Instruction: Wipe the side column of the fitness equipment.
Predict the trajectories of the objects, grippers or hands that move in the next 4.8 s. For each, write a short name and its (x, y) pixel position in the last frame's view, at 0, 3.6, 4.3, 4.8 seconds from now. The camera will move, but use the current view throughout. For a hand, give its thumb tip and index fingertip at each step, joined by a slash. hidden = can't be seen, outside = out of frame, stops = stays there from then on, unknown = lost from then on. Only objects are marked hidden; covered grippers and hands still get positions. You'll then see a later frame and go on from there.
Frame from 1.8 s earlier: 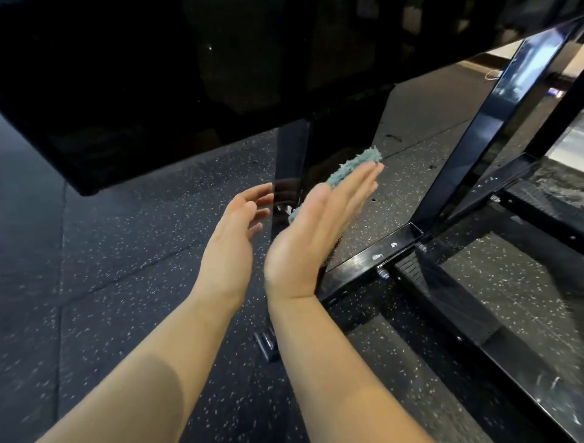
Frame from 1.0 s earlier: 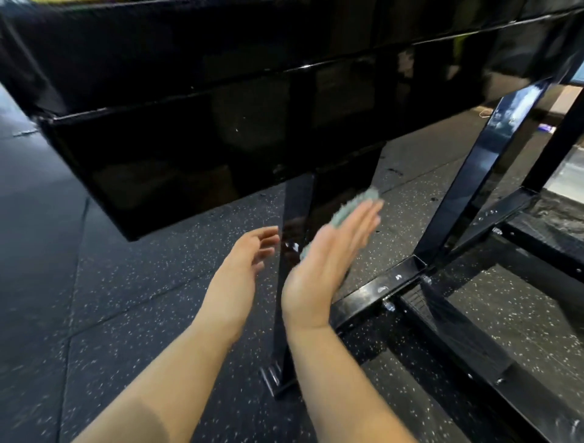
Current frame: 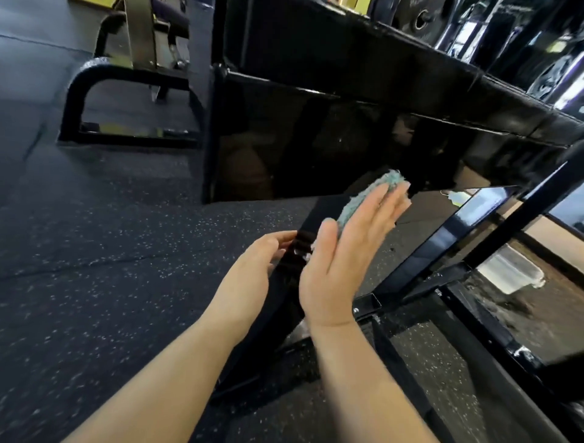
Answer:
light blue cleaning cloth: (361, 196) (271, 275) (251, 294) (243, 309)
left hand: (272, 236)/(308, 232) (274, 275)/(265, 254) (248, 318)/(248, 286) (238, 315)/(250, 306)
right hand: (339, 215)/(391, 186) (381, 231)/(360, 219) (339, 283)/(324, 274) (335, 287)/(322, 279)

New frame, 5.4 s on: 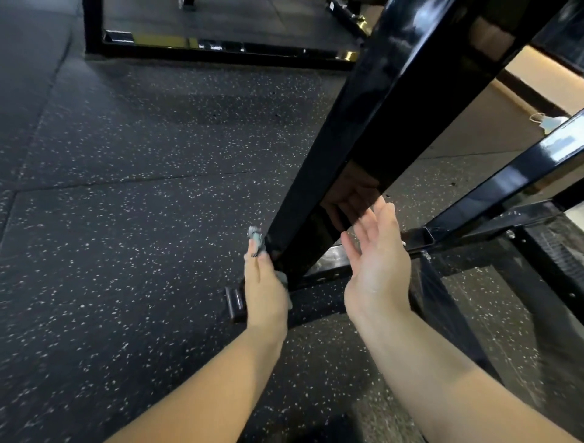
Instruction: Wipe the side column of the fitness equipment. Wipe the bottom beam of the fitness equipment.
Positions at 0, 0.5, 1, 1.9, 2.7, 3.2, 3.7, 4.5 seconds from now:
light blue cleaning cloth: (258, 243) (290, 268) (490, 125) (240, 287) (309, 283) (338, 313) (330, 326) (317, 255)
left hand: (263, 252)/(262, 244) (289, 255)/(285, 223) (430, 143)/(483, 95) (278, 310)/(307, 294) (286, 298)/(306, 289) (343, 323)/(342, 307) (316, 315)/(331, 306) (314, 301)/(327, 266)
right hand: (380, 203)/(364, 185) (331, 260)/(307, 268) (370, 229)/(336, 235) (351, 273)/(344, 269) (314, 279)/(313, 268) (350, 291)/(351, 282) (336, 335)/(337, 314) (317, 269)/(307, 251)

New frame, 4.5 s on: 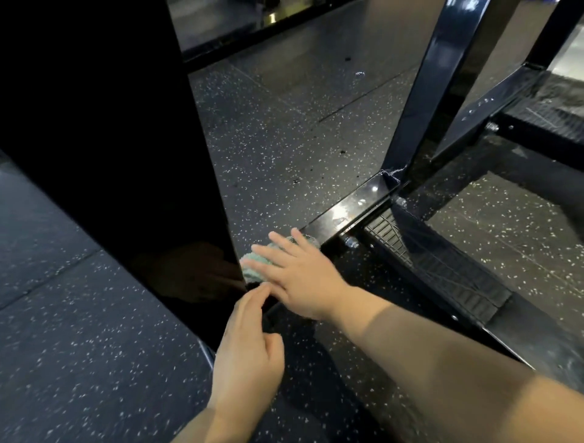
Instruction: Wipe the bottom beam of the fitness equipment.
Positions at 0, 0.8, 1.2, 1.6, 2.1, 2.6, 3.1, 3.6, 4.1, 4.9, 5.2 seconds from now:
light blue cleaning cloth: (263, 262) (367, 195) (354, 181) (356, 181) (363, 185) (360, 182) (353, 190) (341, 199) (357, 176) (268, 249) (271, 250)
left hand: (267, 323)/(268, 274) (302, 260)/(288, 225) (302, 258)/(294, 222) (304, 271)/(292, 228) (287, 368)/(284, 311) (293, 284)/(277, 243) (290, 295)/(279, 254) (293, 292)/(278, 250) (301, 284)/(286, 255) (223, 348)/(236, 326) (250, 337)/(267, 313)
right hand: (265, 280)/(252, 262) (355, 205)/(340, 186) (357, 181)/(360, 164) (357, 185)/(361, 164) (362, 191)/(369, 171) (345, 190)/(357, 167) (342, 199)/(352, 174) (346, 197)/(343, 176) (360, 188)/(361, 168) (273, 286)/(253, 266) (265, 292)/(253, 268)

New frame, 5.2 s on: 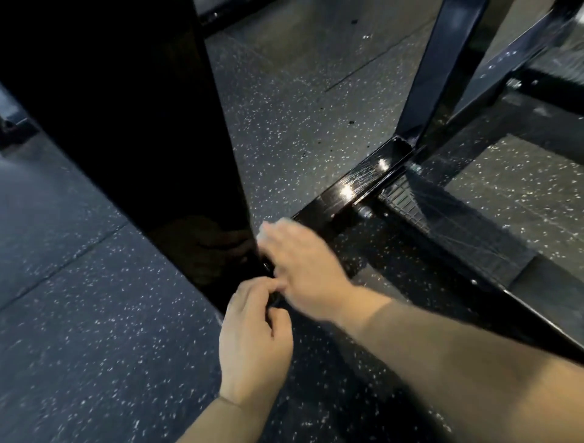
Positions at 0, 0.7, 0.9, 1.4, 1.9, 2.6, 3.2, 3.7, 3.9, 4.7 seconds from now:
light blue cleaning cloth: (285, 220) (319, 196) (322, 212) (311, 245) (297, 251) (309, 244) (292, 277) (332, 202) (326, 190) (354, 196)
left hand: (269, 304)/(285, 281) (268, 287)/(285, 259) (280, 285)/(297, 250) (284, 267)/(303, 241) (299, 253)/(297, 239) (290, 240)/(290, 221) (288, 255)/(283, 235) (294, 229)/(291, 212) (298, 218)/(292, 207) (339, 216)/(330, 205)
right hand: (280, 262)/(267, 240) (323, 215)/(319, 188) (296, 241)/(331, 208) (291, 237)/(325, 227) (278, 245)/(312, 240) (289, 237)/(318, 228) (302, 244)/(284, 247) (316, 221)/(333, 186) (334, 196)/(325, 183) (357, 182)/(344, 167)

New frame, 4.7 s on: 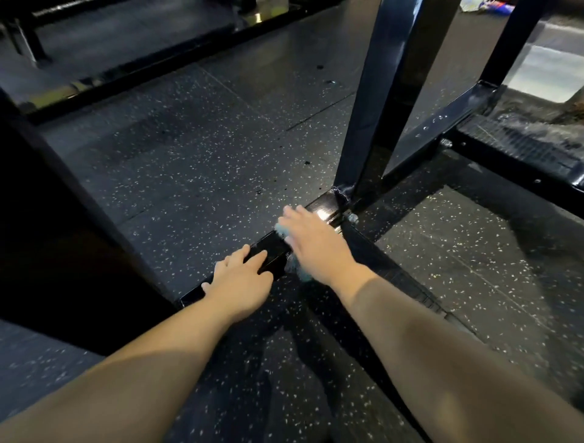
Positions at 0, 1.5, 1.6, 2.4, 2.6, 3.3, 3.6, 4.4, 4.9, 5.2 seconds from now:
light blue cleaning cloth: (288, 247) (367, 248) (372, 257) (417, 330) (460, 339) (483, 323) outside hidden hidden (514, 391)
left hand: (267, 269)/(266, 254) (333, 232)/(337, 219) (339, 236)/(338, 220) (370, 250)/(374, 240) (366, 263)/(372, 248) (445, 324)/(439, 302) (434, 331)/(430, 305) (426, 338)/(427, 306) (429, 337)/(428, 307) (430, 335)/(429, 306)
right hand: (290, 234)/(280, 217) (340, 275)/(343, 241) (379, 308)/(378, 284) (418, 362)/(418, 321) (450, 326)/(467, 293) (427, 329)/(453, 300) outside/(580, 435) (462, 377)/(497, 349) (482, 395)/(522, 371) (487, 414)/(517, 380)

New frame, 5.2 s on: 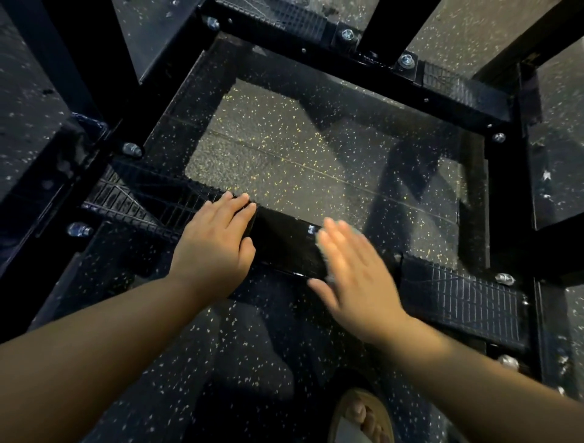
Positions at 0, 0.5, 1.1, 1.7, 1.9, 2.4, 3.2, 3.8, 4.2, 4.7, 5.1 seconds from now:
light blue cleaning cloth: (321, 245) (315, 240) (309, 235) (323, 241) (329, 241) (343, 241) (391, 249) (423, 254) (439, 284) (459, 290) (476, 280)
left hand: (246, 237)/(244, 211) (245, 234)/(245, 208) (244, 229)/(249, 188) (244, 233)/(250, 189) (246, 234)/(250, 190) (244, 234)/(248, 192) (388, 273)/(377, 226) (389, 275)/(378, 232) (388, 266)/(377, 227) (396, 280)/(378, 231) (397, 282)/(376, 232)
right hand: (307, 274)/(323, 234) (284, 295)/(291, 249) (279, 289)/(283, 244) (309, 257)/(321, 223) (275, 238)/(297, 211) (304, 293)/(320, 248) (396, 269)/(407, 241) (412, 253)/(426, 227) (434, 248)/(444, 228) (473, 257)/(481, 238) (474, 269)/(495, 251)

